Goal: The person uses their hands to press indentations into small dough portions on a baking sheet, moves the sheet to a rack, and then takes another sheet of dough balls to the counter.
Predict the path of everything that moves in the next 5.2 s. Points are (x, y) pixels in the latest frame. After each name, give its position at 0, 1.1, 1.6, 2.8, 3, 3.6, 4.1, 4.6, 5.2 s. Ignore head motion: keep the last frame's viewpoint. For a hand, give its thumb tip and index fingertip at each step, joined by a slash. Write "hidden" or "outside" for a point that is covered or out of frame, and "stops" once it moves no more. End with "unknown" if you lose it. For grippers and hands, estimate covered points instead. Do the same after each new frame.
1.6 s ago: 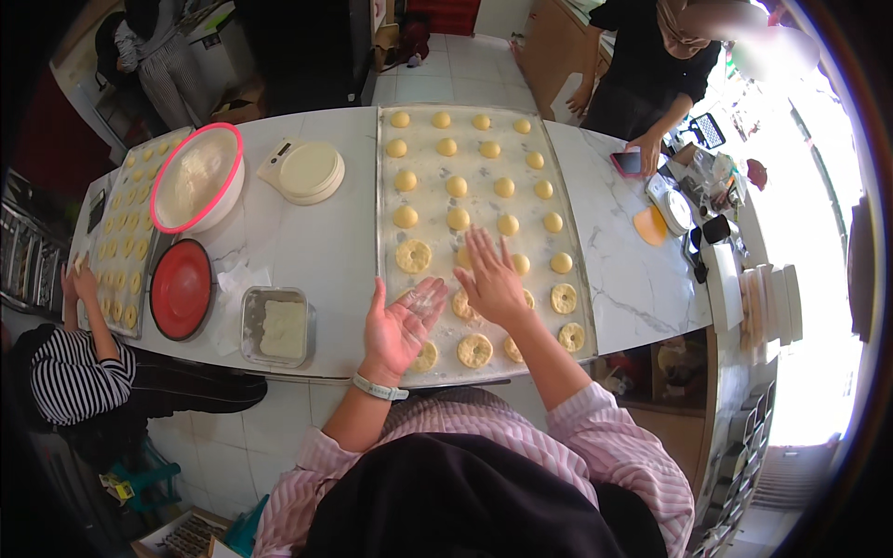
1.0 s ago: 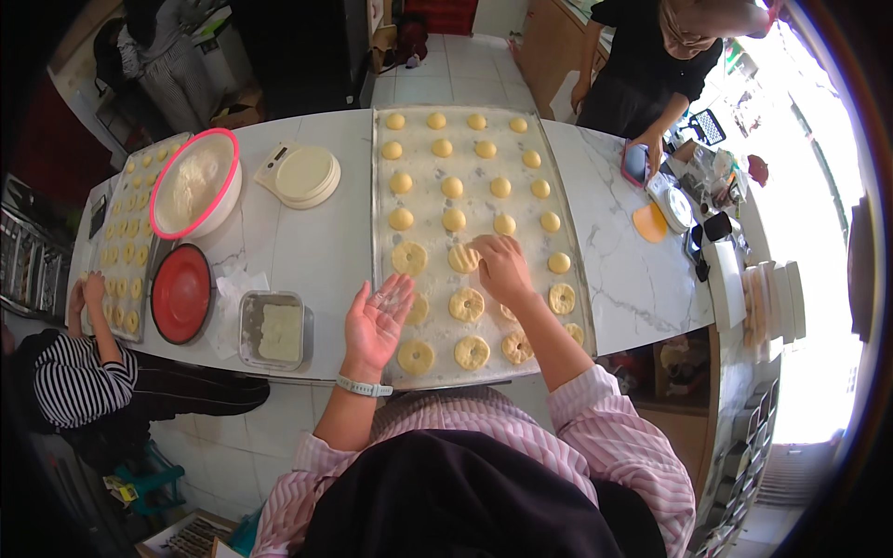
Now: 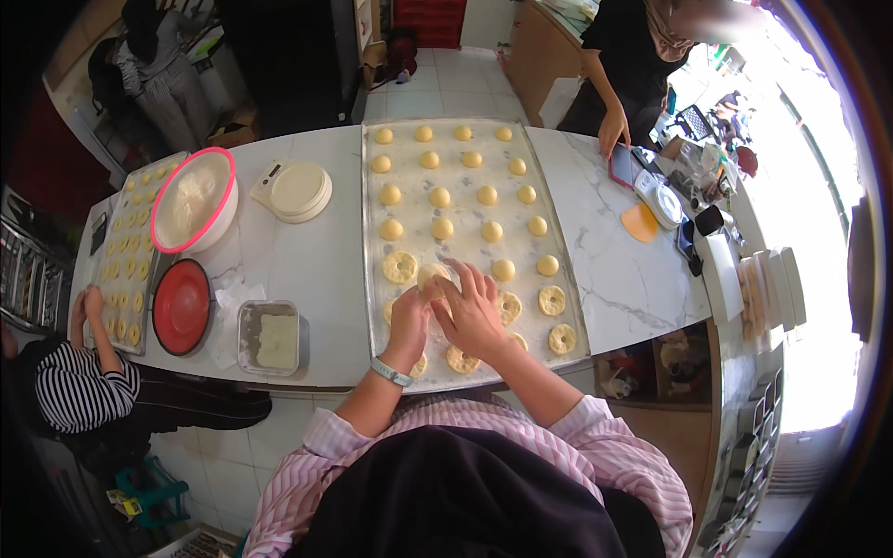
yellow dough piece: (434, 278) (452, 292) (454, 294) (447, 310) (450, 281) (452, 266) stops
left hand: (431, 283)/(437, 282) (440, 277)/(445, 274) (441, 278)/(447, 277) (444, 285)/(447, 292) (411, 269)/(412, 266) (349, 333)/(354, 325) (348, 291)/(407, 291) (400, 273)/(439, 278) (400, 282)/(428, 281)
right hand: (439, 307)/(443, 282) (468, 282)/(464, 271) (470, 282)/(467, 272) (451, 300)/(445, 285) (451, 280)/(448, 270) (290, 347)/(286, 344) (406, 339)/(403, 301) (480, 294)/(490, 261) (517, 277)/(507, 269)

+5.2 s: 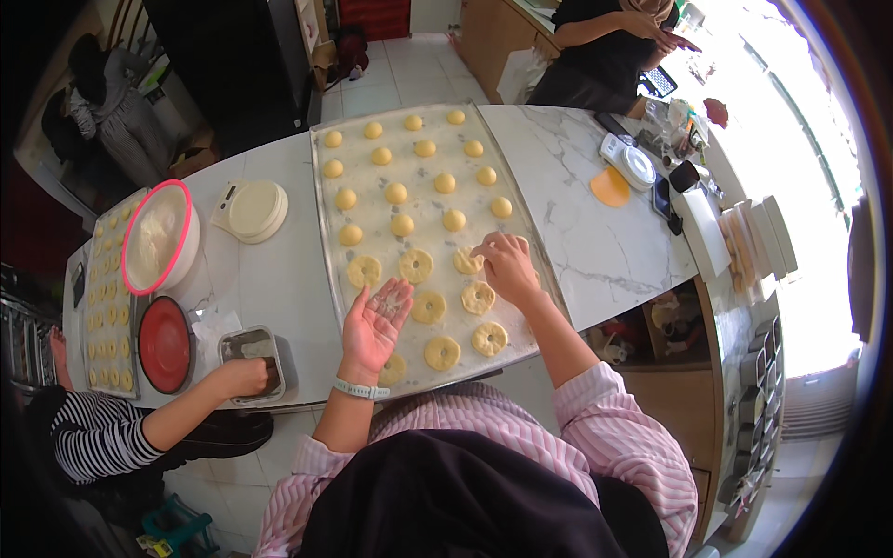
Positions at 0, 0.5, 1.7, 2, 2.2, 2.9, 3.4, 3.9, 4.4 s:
yellow dough piece: (469, 259) (469, 259) (440, 290) (442, 290) (443, 292) (450, 299) (454, 298) (469, 256) (463, 257)
left hand: (366, 288)/(394, 282) (415, 284)/(431, 288) (429, 278)/(430, 267) (426, 274)/(431, 268) (433, 277)/(438, 273) (441, 277)/(449, 281) (447, 276)/(453, 287) (383, 279)/(395, 281) (316, 398)/(319, 397)
right hand: (487, 263)/(476, 257) (465, 275)/(468, 261) (451, 283)/(447, 268) (454, 281)/(451, 268) (451, 285)/(446, 270) (456, 283)/(452, 272) (461, 286)/(457, 272) (470, 254)/(468, 244) (266, 369)/(259, 369)

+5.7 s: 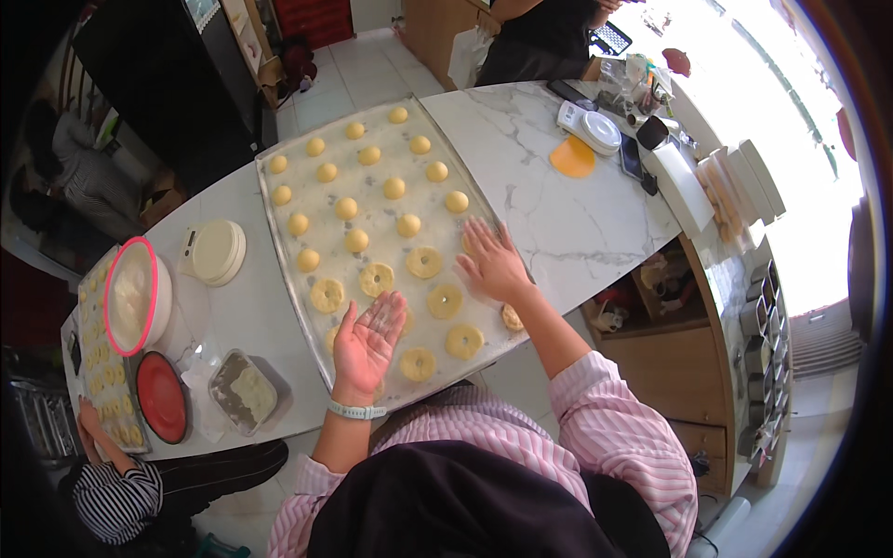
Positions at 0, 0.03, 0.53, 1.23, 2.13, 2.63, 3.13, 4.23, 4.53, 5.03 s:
yellow dough piece: (470, 241) (470, 241) (478, 243) (413, 298) (411, 301) (416, 309) (421, 310) (430, 303) (438, 301) (476, 240)
left hand: (351, 304)/(385, 296) (351, 304)/(384, 296) (349, 306)/(377, 297) (413, 294)/(421, 294) (407, 290)/(408, 277) (408, 290)/(415, 285) (410, 286)/(418, 285) (419, 281)/(428, 285) (430, 281)/(437, 284) (349, 318)/(358, 310)
right hand: (462, 259)/(470, 225) (464, 259)/(470, 225) (493, 251)/(484, 245) (425, 313)/(427, 290) (428, 294)/(423, 276) (427, 295)/(422, 280) (429, 293)/(423, 279) (441, 295)/(434, 277) (442, 298)/(435, 282) (486, 224)/(477, 208)

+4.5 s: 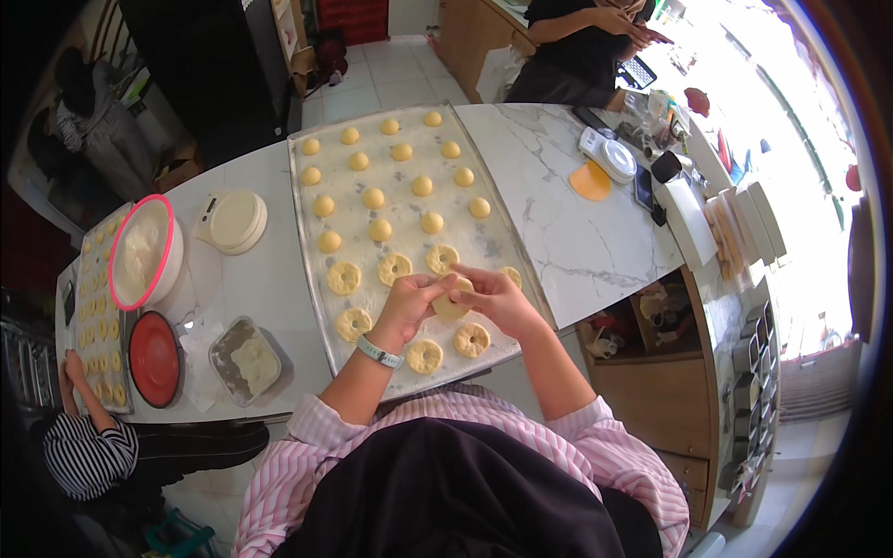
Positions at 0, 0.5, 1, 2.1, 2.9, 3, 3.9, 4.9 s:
yellow dough piece: (452, 296) (492, 243) stops
yellow dough piece: (329, 241) (329, 241) (329, 241) (329, 241) (339, 239) (320, 290) (361, 322) (379, 327)
left hand: (447, 275)/(452, 280) (364, 301)/(372, 296) (312, 368)/(310, 355) (296, 316)/(322, 299) (307, 311)/(325, 302) (309, 310)/(323, 304) (349, 324)/(348, 305) (370, 312)/(378, 307)
right hand: (457, 292)/(450, 278) (502, 231)/(496, 215) (258, 369)/(256, 367) (340, 255)/(329, 230) (335, 271)/(337, 254) (329, 302)/(330, 281) (370, 327)/(369, 306) (388, 315)/(383, 299)

